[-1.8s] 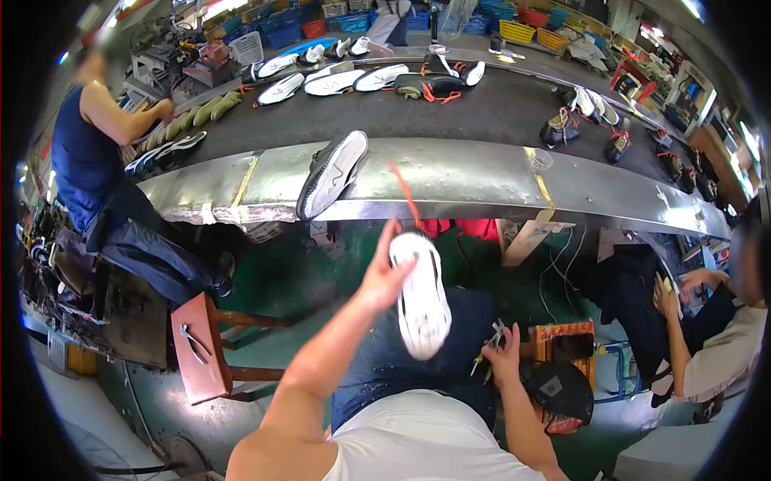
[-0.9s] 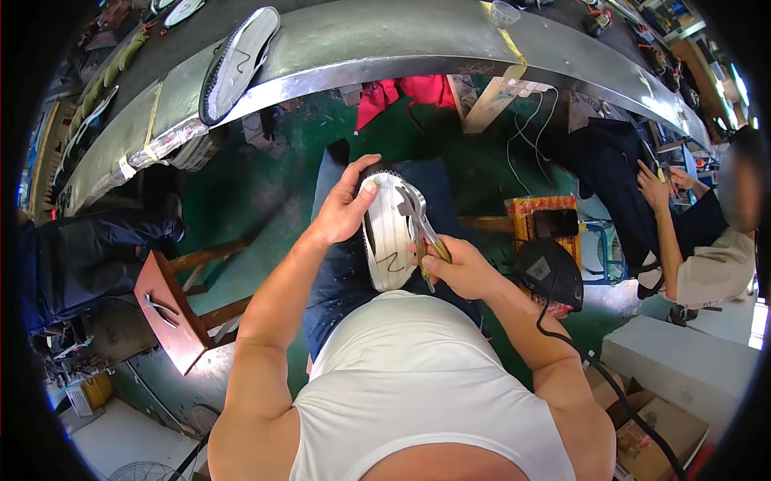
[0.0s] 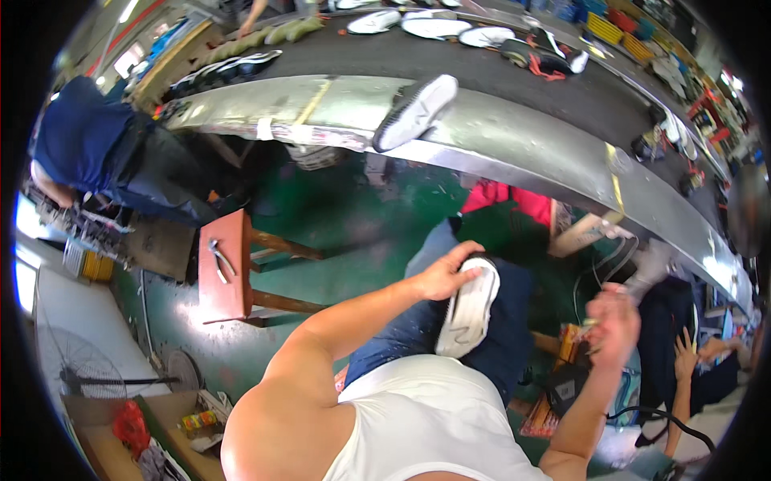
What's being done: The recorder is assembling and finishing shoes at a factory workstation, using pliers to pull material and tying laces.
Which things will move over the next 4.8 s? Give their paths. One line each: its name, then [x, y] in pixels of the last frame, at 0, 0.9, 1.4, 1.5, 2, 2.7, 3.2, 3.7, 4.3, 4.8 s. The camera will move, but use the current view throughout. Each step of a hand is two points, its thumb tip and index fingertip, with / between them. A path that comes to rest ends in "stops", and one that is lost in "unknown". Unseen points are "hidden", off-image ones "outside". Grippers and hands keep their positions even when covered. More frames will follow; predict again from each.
black shoe with white sole and orange laces: [469, 304] [468, 307] [471, 306] [470, 306] [472, 305] [483, 303] [491, 300] [492, 301] [488, 302] [478, 309]
metal lasting pliers with yellow handles: [617, 303] [499, 297] [504, 295] [517, 302] [509, 283] [491, 322] [492, 337] [509, 309] [509, 279] [501, 307]
left hand: [478, 271]/[483, 249] [476, 267]/[482, 249] [487, 259]/[489, 250] [488, 260]/[489, 251] [455, 301]/[461, 267] [458, 333]/[455, 288] [464, 288]/[464, 288] [478, 303]/[477, 283] [481, 310]/[492, 287] [456, 326]/[450, 295]
right hand: [610, 301]/[603, 289] [491, 314]/[490, 318] [502, 322]/[508, 320] [511, 321]/[514, 326] [489, 303]/[503, 297] [510, 335]/[506, 315] [490, 349]/[496, 344] [514, 328]/[519, 316] [510, 291]/[518, 298] [503, 316]/[504, 330]

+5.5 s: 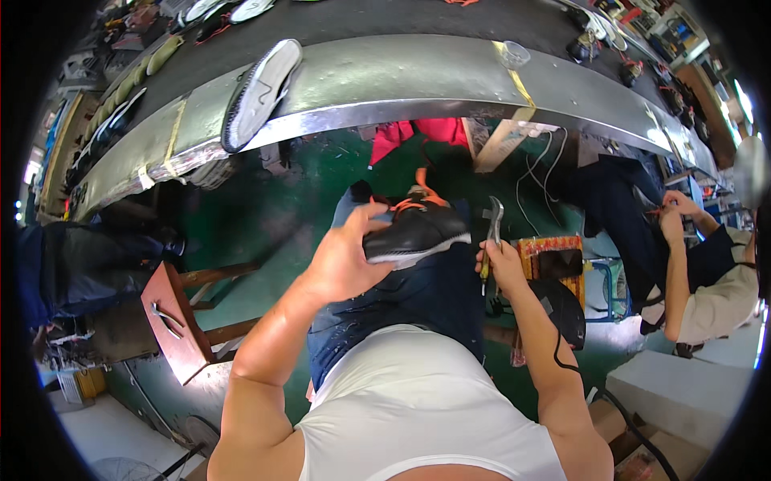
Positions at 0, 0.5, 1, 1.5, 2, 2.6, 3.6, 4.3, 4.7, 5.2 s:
black shoe with white sole and orange laces: [416, 232] [405, 257] [425, 264] [412, 262] [413, 262] [415, 264] [415, 267] [416, 265] [422, 262] [423, 258]
metal lasting pliers with yellow handles: [493, 238] [462, 255] [447, 257] [433, 261] [438, 263] [428, 224] [429, 291] [431, 294] [438, 304] [441, 279]
left hand: [392, 263]/[382, 208] [397, 262]/[394, 239] [408, 260]/[408, 258] [403, 242]/[400, 227] [405, 249]/[410, 222] [409, 251]/[385, 227] [418, 252]/[409, 239] [417, 257]/[402, 238] [414, 284]/[403, 252] [419, 286]/[397, 244]
right hand: [487, 242]/[480, 245] [462, 280]/[466, 280] [461, 283]/[471, 286] [437, 286]/[443, 283] [433, 278]/[429, 287] [430, 239]/[444, 252] [460, 305]/[458, 296] [435, 305]/[441, 297] [450, 318]/[458, 313] [437, 285]/[446, 285]

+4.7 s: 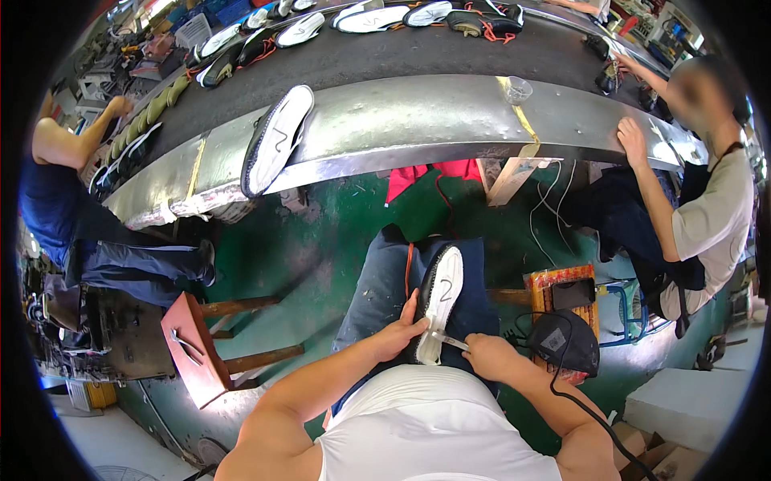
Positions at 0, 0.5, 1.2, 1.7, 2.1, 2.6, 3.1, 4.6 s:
black shoe with white sole and orange laces: [438, 301] [439, 297] [395, 248] [419, 305] [414, 302] [414, 300] [409, 292] [417, 299]
metal lasting pliers with yellow handles: [453, 342] [455, 318] [461, 342] [469, 337] stops
left hand: [430, 322]/[420, 292] [435, 324]/[414, 284] [320, 229]/[386, 212] [399, 274]/[426, 294] [358, 313]/[359, 320] [379, 330]/[369, 337] [353, 283]/[347, 291] [402, 285]/[403, 287]
right hand: [465, 354]/[473, 349] [452, 323]/[462, 323] [463, 350]/[469, 329] [438, 324]/[443, 321] [453, 301]/[464, 297] [460, 298]/[462, 281] [474, 206]/[482, 179] [449, 308]/[460, 307]

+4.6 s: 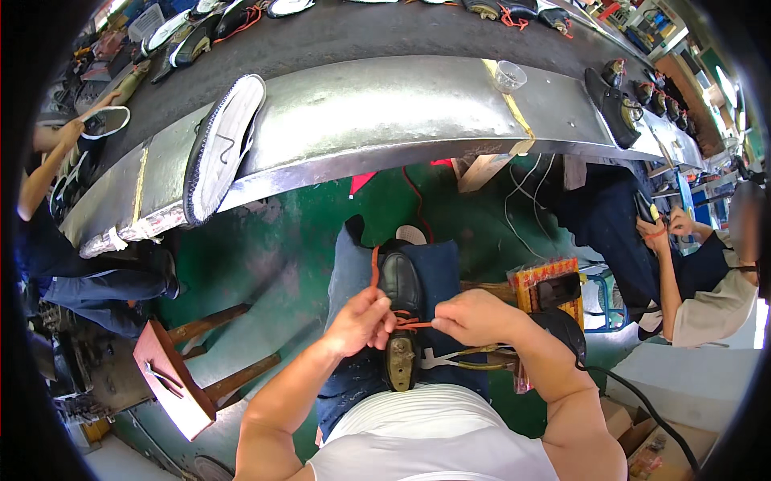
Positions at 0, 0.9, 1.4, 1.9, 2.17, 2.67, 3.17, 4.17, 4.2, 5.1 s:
black shoe with white sole and orange laces: [400, 317] [402, 319] [397, 308] [430, 24] [465, 28] [472, 29] [472, 29] [472, 29] [472, 29] hidden
metal lasting pliers with yellow handles: [464, 358] [464, 358] [448, 365] [490, 255] [450, 250] [443, 263] [436, 275] [493, 297] [494, 297] [487, 322]
black shoe with white sole marked 2: [224, 148] [224, 148] [224, 148] [224, 148] [224, 148] [224, 148] [224, 148] [242, 150] [247, 158] [408, 318]
black shoe with white sole marked S: hidden outside outside outside outside outside outside [169, 148] stops
black shoe with white sole: hidden hidden outside outside outside outside outside [130, 176] stops
left hand: [384, 306]/[384, 306] [391, 314]/[391, 311] [408, 352]/[374, 306] [420, 26]/[431, 11] [463, 22]/[460, 18] outside outside [245, 164]/[227, 155] [250, 175]/[238, 162] [408, 278]/[402, 238]
right hand: [437, 326]/[448, 323] [401, 299]/[403, 311] [445, 379]/[454, 353] [477, 283]/[474, 272] [446, 278]/[441, 271] [444, 288]/[437, 281] [439, 298]/[430, 292] [493, 284]/[483, 284] [494, 283]/[483, 283] [472, 337]/[464, 328]

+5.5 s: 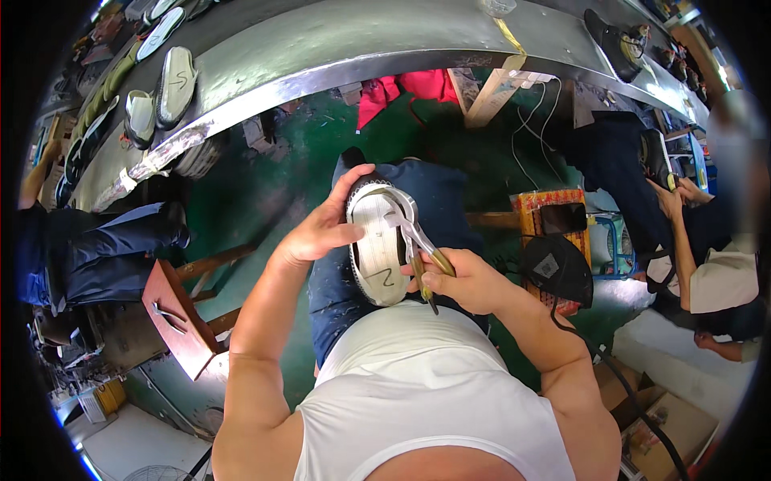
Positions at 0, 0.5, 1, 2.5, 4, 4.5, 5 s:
metal lasting pliers with yellow handles: [418, 244] [401, 216] [401, 225] [423, 231] [422, 208] [483, 234] [446, 236]
black shoe with white sole marked 2: [378, 242] [369, 243] [369, 241] [411, 231] [414, 225] [387, 204] [402, 226]
left hand: [365, 233]/[372, 166] [348, 201]/[353, 173] [346, 189]/[346, 173] [392, 231]/[393, 221] [402, 251]/[374, 220] [371, 218]/[354, 174] [391, 216]/[378, 200]
right hand: [421, 277]/[408, 268] [403, 240]/[404, 234] [414, 254]/[412, 242] [454, 249]/[455, 239] [430, 230]/[442, 236] [475, 246]/[472, 250] [458, 261]/[456, 254]

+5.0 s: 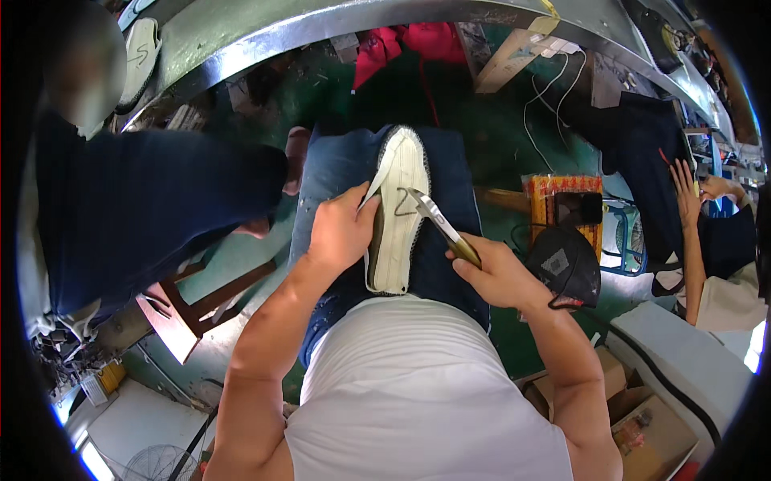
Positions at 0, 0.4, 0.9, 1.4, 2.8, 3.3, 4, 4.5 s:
metal lasting pliers with yellow handles: [445, 228] [435, 219] [426, 216] [438, 212] [429, 239] [436, 273] [422, 191] [456, 119]
black shoe with white sole marked 2: [395, 210] [410, 214] [407, 216] [402, 212] [400, 206] [408, 212] [414, 217] [398, 216]
left hand: [382, 202]/[368, 180] [394, 204]/[381, 213] [377, 182]/[394, 177] [397, 178]/[400, 173] [407, 185]/[389, 175] [403, 221]/[375, 181] [401, 250]/[372, 197] [399, 185]/[389, 181]
right hand: [457, 260]/[456, 251] [454, 254]/[456, 253] [439, 240]/[449, 238] [453, 231]/[439, 239] [436, 264]/[441, 249] [465, 285]/[465, 279] [435, 211]/[449, 216] [469, 154]/[477, 157]

